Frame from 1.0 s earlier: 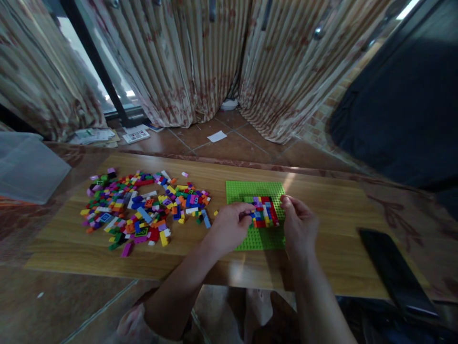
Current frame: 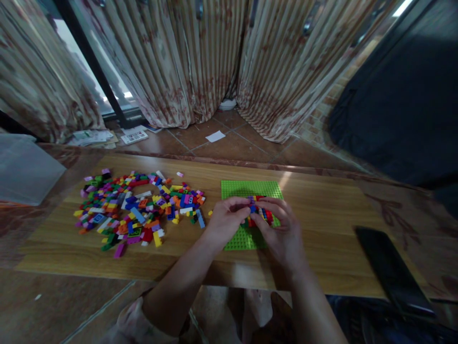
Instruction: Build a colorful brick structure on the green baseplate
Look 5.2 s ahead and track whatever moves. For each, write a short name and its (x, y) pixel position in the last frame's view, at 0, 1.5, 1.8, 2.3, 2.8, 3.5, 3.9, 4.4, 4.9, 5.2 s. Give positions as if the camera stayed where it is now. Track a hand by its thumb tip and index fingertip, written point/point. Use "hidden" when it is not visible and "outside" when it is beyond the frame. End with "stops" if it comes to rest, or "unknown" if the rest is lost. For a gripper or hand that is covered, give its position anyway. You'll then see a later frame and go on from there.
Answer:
long light blue brick: (200, 219) (200, 219) (200, 219) (200, 218) (200, 216) (229, 210) (252, 213) stops
left hand: (253, 210)/(253, 204) (248, 216)/(254, 212) (248, 216)/(254, 212) (216, 193)/(224, 188) (197, 185)/(204, 181) (230, 205)/(235, 202) (241, 211)/(248, 204) (242, 214)/(253, 208) (242, 217)/(254, 211) (242, 219)/(253, 212)
right hand: (254, 214)/(254, 206) (258, 205)/(265, 197) (258, 204)/(263, 199) (249, 210)/(247, 206) (203, 222)/(198, 209) (231, 215)/(232, 207) (253, 220)/(255, 216) (256, 219)/(254, 222) stops

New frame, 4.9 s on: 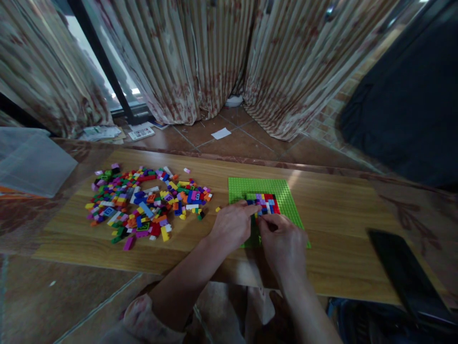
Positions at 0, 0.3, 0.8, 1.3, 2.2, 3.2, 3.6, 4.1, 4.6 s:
left hand: (249, 215)/(261, 209) (249, 216)/(261, 210) (239, 202)/(247, 187) (190, 172)/(193, 165) (194, 178)/(199, 173) (254, 219)/(261, 213) (254, 221)/(260, 217) stops
right hand: (264, 218)/(260, 222) (263, 217)/(259, 223) (289, 209)/(284, 211) (227, 220)/(222, 216) (235, 202)/(237, 199) (268, 214)/(260, 211) stops

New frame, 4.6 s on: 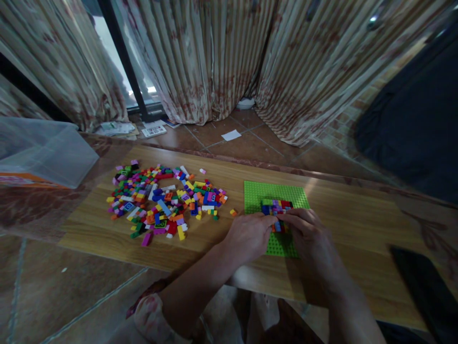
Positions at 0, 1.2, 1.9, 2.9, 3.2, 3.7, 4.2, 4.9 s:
small yellow brick: (232, 211) (232, 211) (233, 211) (275, 216) (292, 219) (283, 222) hidden hidden
left hand: (270, 228)/(275, 226) (269, 230)/(274, 228) (229, 214)/(237, 213) (280, 218)/(280, 220) (277, 212)/(282, 221) (272, 222)/(277, 222) (271, 227)/(277, 225) (272, 226)/(276, 228)
right hand: (288, 221)/(275, 218) (283, 212)/(292, 204) (303, 212)/(302, 204) (278, 227)/(277, 219) (296, 223)/(291, 219) (286, 223)/(283, 224) (288, 223)/(285, 220) (290, 224)/(283, 216)

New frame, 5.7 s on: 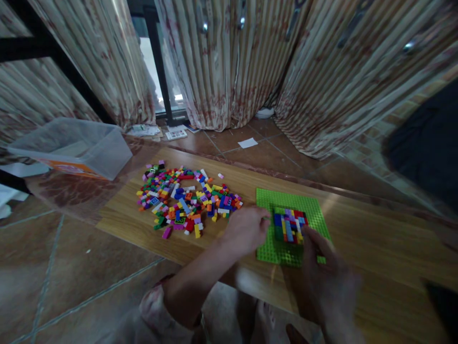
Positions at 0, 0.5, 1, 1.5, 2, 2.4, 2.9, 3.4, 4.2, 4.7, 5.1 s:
left hand: (267, 222)/(271, 223) (235, 216)/(237, 219) (242, 207)/(246, 211) (234, 209)/(238, 208) (260, 218)/(264, 221) (295, 235)/(295, 239) (282, 231)/(285, 231) (282, 233)/(286, 233) stops
right hand: (307, 240)/(305, 231) (324, 238)/(320, 231) (322, 240)/(317, 233) (318, 239)/(314, 231) (294, 241)/(291, 231) (294, 242)/(288, 232) (313, 237)/(304, 228) (306, 236)/(299, 231) (299, 234)/(294, 230) (299, 233)/(297, 229) (301, 231)/(302, 231)

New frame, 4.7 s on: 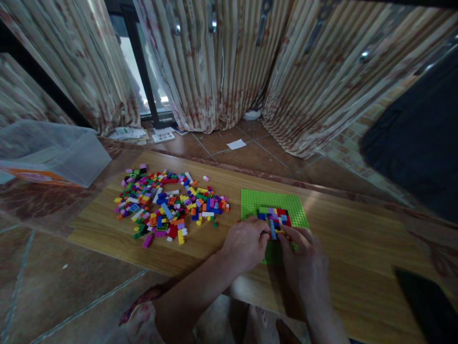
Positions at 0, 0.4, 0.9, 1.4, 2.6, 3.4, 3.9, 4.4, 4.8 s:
small orange brick: (237, 224) (237, 224) (237, 224) (237, 224) (237, 224) (237, 224) (238, 227) (238, 230) (259, 224)
small pink brick: (228, 205) (228, 205) (228, 205) (228, 205) (228, 205) (233, 211) (237, 215) (246, 221) (255, 226)
left hand: (265, 235)/(270, 235) (265, 235)/(269, 235) (264, 236)/(268, 236) (247, 221)/(252, 222) (219, 217)/(225, 216) (228, 212)/(231, 210) (237, 220)/(238, 220) (234, 217)/(237, 221) (252, 228)/(258, 230)
right hand: (282, 232)/(280, 228) (284, 229)/(285, 230) (282, 228)/(283, 230) (297, 229)/(297, 230) (291, 228)/(288, 230) (289, 228)/(286, 233) (269, 231)/(265, 231) (245, 234)/(239, 232) (261, 230)/(260, 224)

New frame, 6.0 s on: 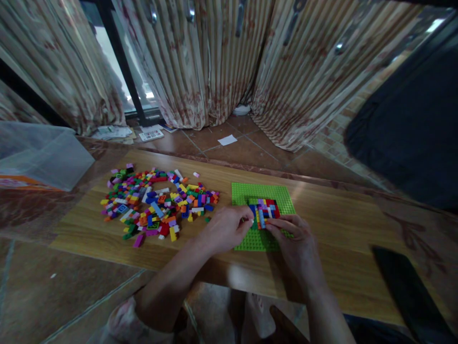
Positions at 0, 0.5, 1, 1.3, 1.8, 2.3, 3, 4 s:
small pink brick: (252, 221) (251, 224) (252, 224) (255, 227) (257, 228) (255, 220) (262, 223) hidden
left hand: (250, 222)/(253, 227) (250, 225)/(253, 230) (253, 225)/(255, 229) (254, 227)/(259, 231) (255, 229)/(259, 234) (254, 221)/(258, 225) (260, 225)/(267, 221) (251, 223)/(257, 223)
right hand: (268, 225)/(267, 223) (269, 225)/(268, 219) (271, 227)/(266, 224) (269, 226)/(265, 224) (268, 226)/(263, 227) (282, 224)/(278, 219) (265, 229)/(260, 223) (266, 221)/(262, 221)

